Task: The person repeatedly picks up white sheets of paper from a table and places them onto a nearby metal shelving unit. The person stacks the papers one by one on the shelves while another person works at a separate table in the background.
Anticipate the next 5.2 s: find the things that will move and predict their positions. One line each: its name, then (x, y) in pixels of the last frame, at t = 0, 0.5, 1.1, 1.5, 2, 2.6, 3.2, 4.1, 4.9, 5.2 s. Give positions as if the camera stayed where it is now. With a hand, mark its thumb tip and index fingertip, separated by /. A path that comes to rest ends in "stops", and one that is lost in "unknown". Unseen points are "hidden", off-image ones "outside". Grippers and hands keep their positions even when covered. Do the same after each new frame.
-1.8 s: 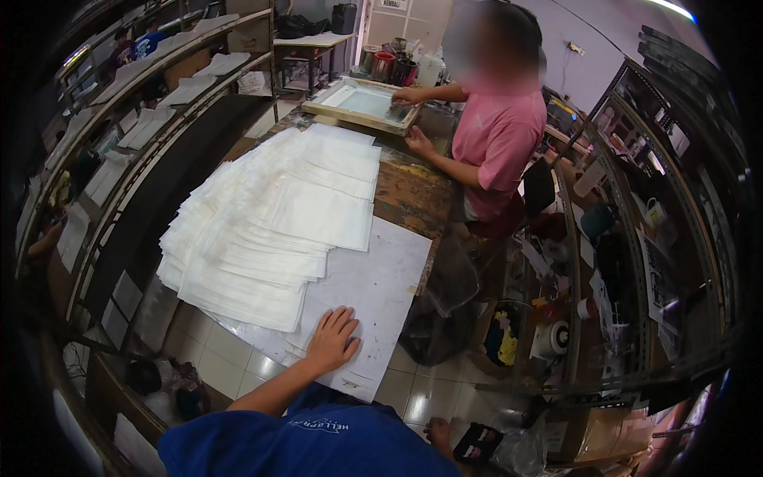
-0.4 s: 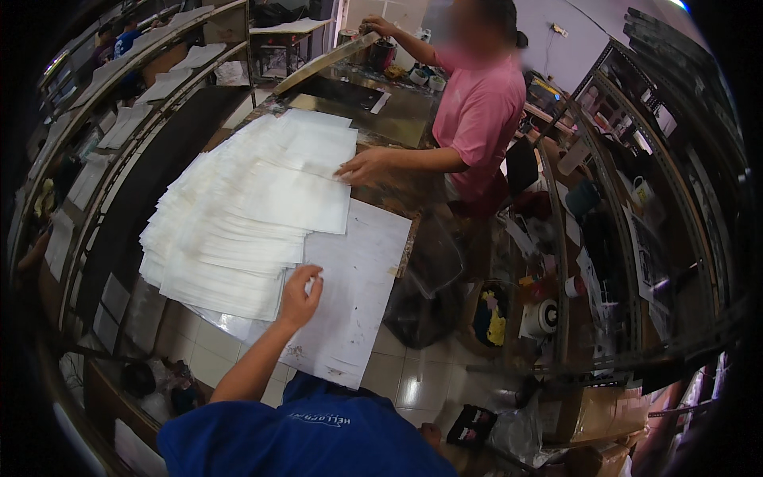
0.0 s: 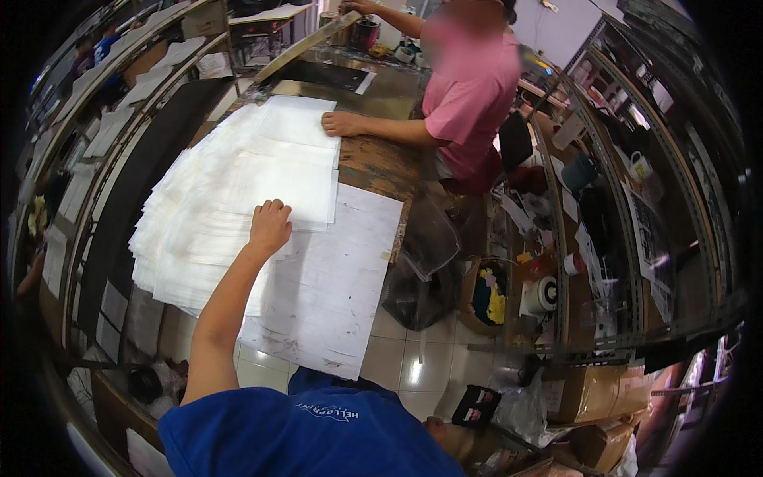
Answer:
white printed sheet: (298, 191) (308, 190) (473, 378) (532, 464) outside outside outside stops
left hand: (287, 223)/(287, 213) (295, 232)/(291, 232) (439, 390)/(441, 387) (414, 384)/(413, 380) (395, 389)/(392, 386) (394, 392)/(391, 388) (404, 398)/(403, 392) (286, 281)/(277, 254) stops
right hand: (429, 418)/(426, 422) (423, 400)/(420, 403) (452, 389)/(450, 386) outside outside outside outside (398, 395)/(397, 396) (394, 397)/(394, 398) (389, 397)/(390, 397)

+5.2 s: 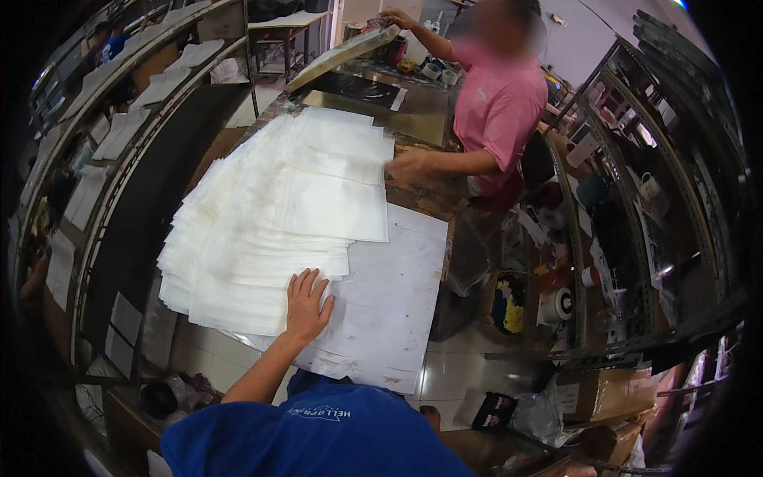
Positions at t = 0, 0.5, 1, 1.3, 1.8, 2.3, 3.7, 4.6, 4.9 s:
white printed sheet: (355, 161) (360, 200) (368, 195) (370, 196) (478, 391) outside outside stops
left hand: (333, 300)/(327, 282) (340, 231)/(344, 224) (346, 226)/(344, 220) (356, 223)/(354, 220) (431, 401)/(436, 398) (405, 369)/(411, 359) (401, 367)/(399, 355) (399, 367)/(399, 358) (399, 373)/(406, 367)
right hand: (423, 407)/(422, 407) (418, 425)/(415, 425) (429, 405)/(425, 404) (430, 400)/(430, 397) (450, 408)/(446, 402) outside outside outside outside

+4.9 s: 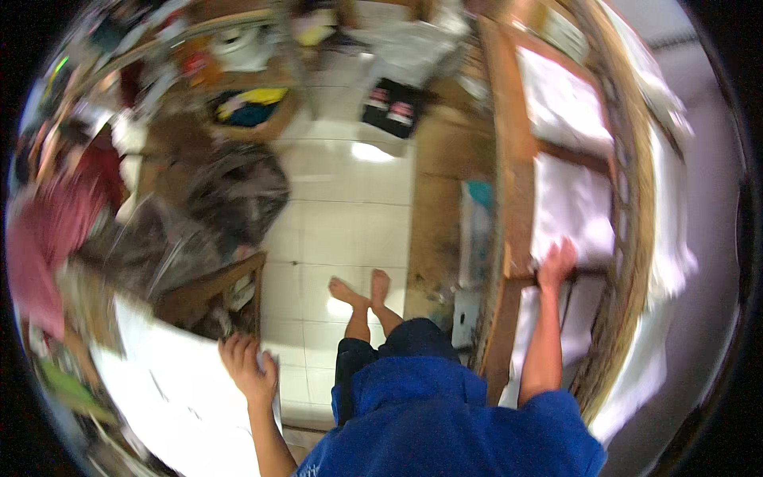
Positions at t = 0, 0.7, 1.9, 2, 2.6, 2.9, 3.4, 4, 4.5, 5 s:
white printed sheet: hidden (116, 412) (358, 326) (375, 313) (559, 212) (557, 211) (563, 225) stops
white printed sheet: hidden hidden hidden hidden hidden hidden hidden (90, 441) (90, 441) (122, 415)
left hand: (265, 354)/(256, 344) (190, 393)/(176, 393) (317, 366)/(312, 356) (308, 363)/(302, 353) (253, 350)/(244, 340) (253, 350)/(244, 340) (256, 350)/(246, 341) (232, 405)/(219, 395) (219, 422)/(203, 419) (158, 395)/(147, 392)
right hand: (553, 245)/(565, 236) (361, 238)/(357, 229) (384, 312)/(380, 298) (409, 292)/(407, 277) (569, 244)/(571, 245) (564, 249)/(571, 252) (546, 245)/(551, 242) (355, 305)/(357, 303) (343, 324)/(346, 319) (364, 327)/(367, 323)

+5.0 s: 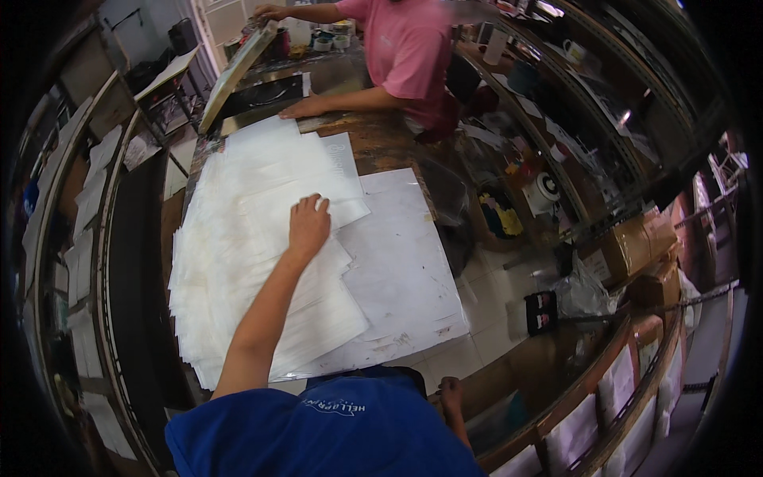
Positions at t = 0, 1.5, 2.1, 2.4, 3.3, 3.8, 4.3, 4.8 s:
white printed sheet: (324, 171) outside outside outside hidden hidden hidden hidden
white printed sheet: hidden hidden hidden hidden (276, 93) (276, 93) (318, 164) (401, 247)
left hand: (325, 216)/(325, 201) (405, 332)/(418, 321) (404, 328)/(414, 316) (403, 330)/(415, 318) (386, 323)/(384, 304) (358, 295)/(354, 279) (312, 198)/(314, 192) (379, 278)/(378, 277)
right hand: (445, 379)/(443, 379) outside outside outside (449, 376)/(448, 373) (449, 372)/(448, 369) (455, 383)/(453, 381) (435, 364)/(443, 343)

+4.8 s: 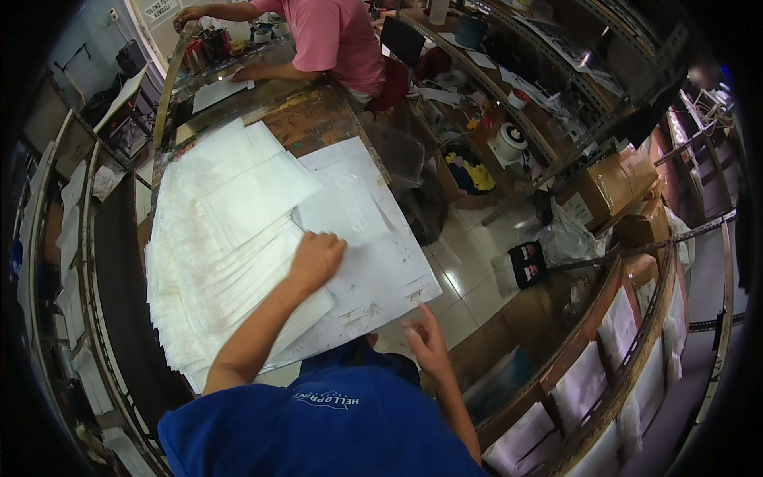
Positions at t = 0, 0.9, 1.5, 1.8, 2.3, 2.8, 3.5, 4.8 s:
white printed sheet: (342, 215) (438, 297) (467, 334) (521, 388) (521, 437) stops
white printed sheet: hidden hidden hidden hidden hidden hidden (208, 89) (317, 222)
left hand: (337, 252)/(336, 251) (393, 257)/(419, 258) (382, 245)/(403, 246) (343, 239)/(361, 243) (344, 246)/(358, 251) (346, 253)/(355, 257) (313, 256)/(312, 249) (335, 259)/(332, 259)
right hand: (411, 331)/(416, 308) (459, 354)/(458, 352) (479, 376)/(483, 372) (518, 409)/(525, 408) (500, 462)/(500, 464) (510, 465)/(509, 468) (461, 341)/(460, 340) (402, 330)/(404, 317)

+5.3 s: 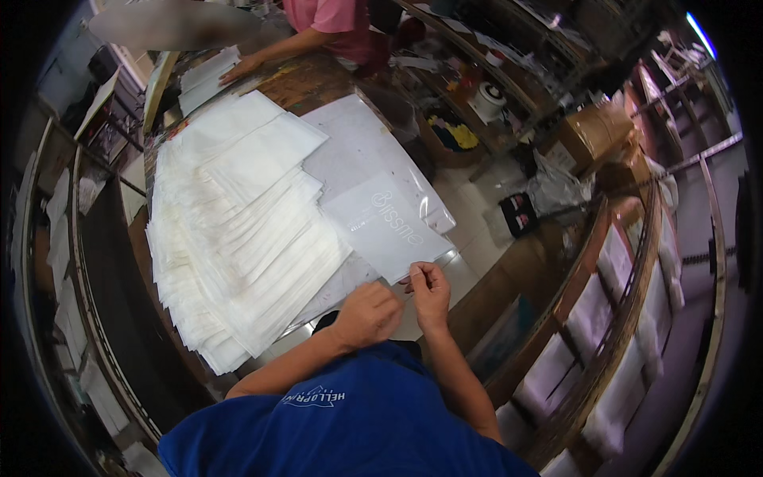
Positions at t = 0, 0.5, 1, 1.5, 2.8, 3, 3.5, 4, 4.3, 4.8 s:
white printed sheet: (387, 227) (408, 332) (424, 355) (501, 410) hidden hidden hidden hidden hidden hidden
white printed sheet: hidden hidden hidden hidden hidden (203, 103) (271, 135) (343, 175) (428, 354) (478, 416)
left hand: (400, 314)/(401, 306) (371, 278)/(400, 279) (385, 289)/(407, 297) (354, 350)/(358, 354) (351, 374)/(357, 369) (331, 341)/(338, 325) (280, 166)/(276, 154) (317, 200)/(315, 198) (371, 356)/(371, 352) (364, 406)/(367, 400)
right hand: (414, 270)/(411, 268) (423, 377)/(425, 373) (427, 399)/(433, 394) (496, 449)/(501, 449) (484, 445)/(488, 444) (451, 385)/(452, 382) (390, 371)/(392, 367) (379, 367)/(381, 361) (387, 356)/(386, 352) (474, 432)/(476, 431)

